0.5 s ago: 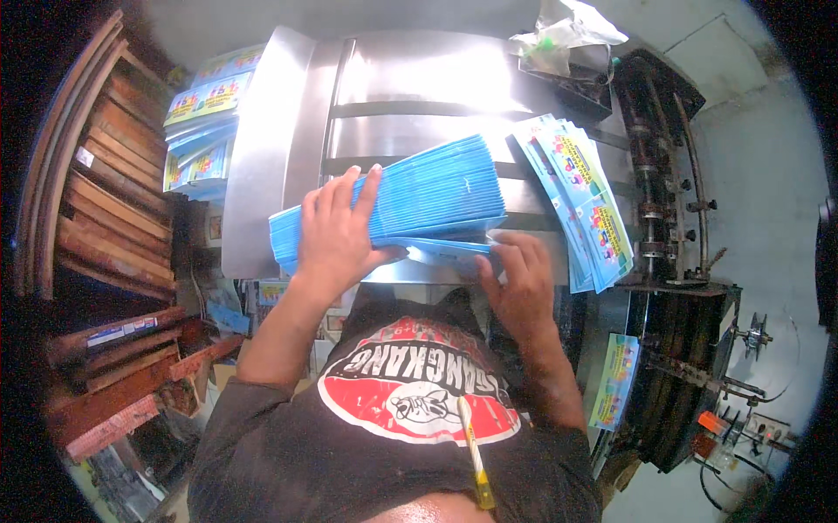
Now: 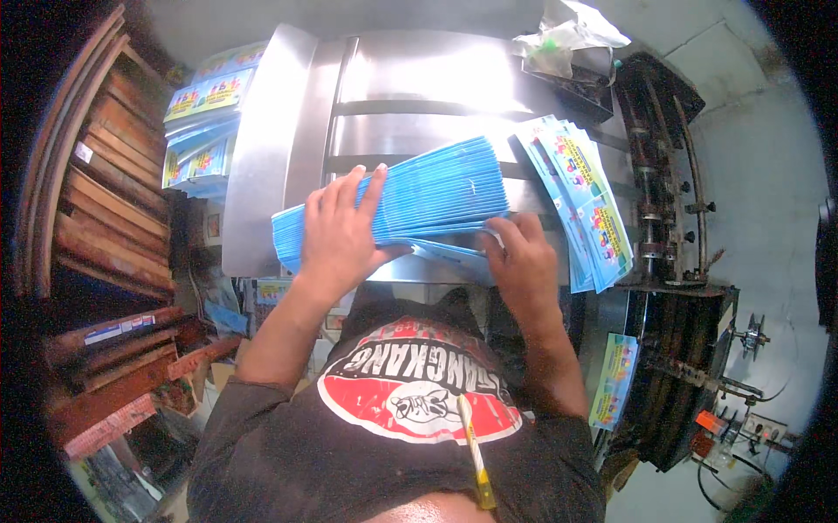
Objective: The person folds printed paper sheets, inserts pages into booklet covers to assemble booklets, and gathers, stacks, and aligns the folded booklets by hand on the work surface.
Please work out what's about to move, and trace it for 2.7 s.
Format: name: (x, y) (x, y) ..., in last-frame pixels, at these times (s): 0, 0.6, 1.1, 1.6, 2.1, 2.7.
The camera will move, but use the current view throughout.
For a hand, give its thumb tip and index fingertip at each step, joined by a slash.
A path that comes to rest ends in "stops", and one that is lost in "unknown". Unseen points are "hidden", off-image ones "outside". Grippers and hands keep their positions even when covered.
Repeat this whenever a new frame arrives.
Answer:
small bunch of folded blue booklets: (452, 255) (448, 253) (446, 253) (444, 250) (633, 176) (601, 197)
right hand: (488, 236)/(491, 221) (484, 249)/(485, 238) (474, 244)/(489, 229) (489, 253)/(490, 239) (645, 252)/(648, 239) (488, 245)/(492, 218)

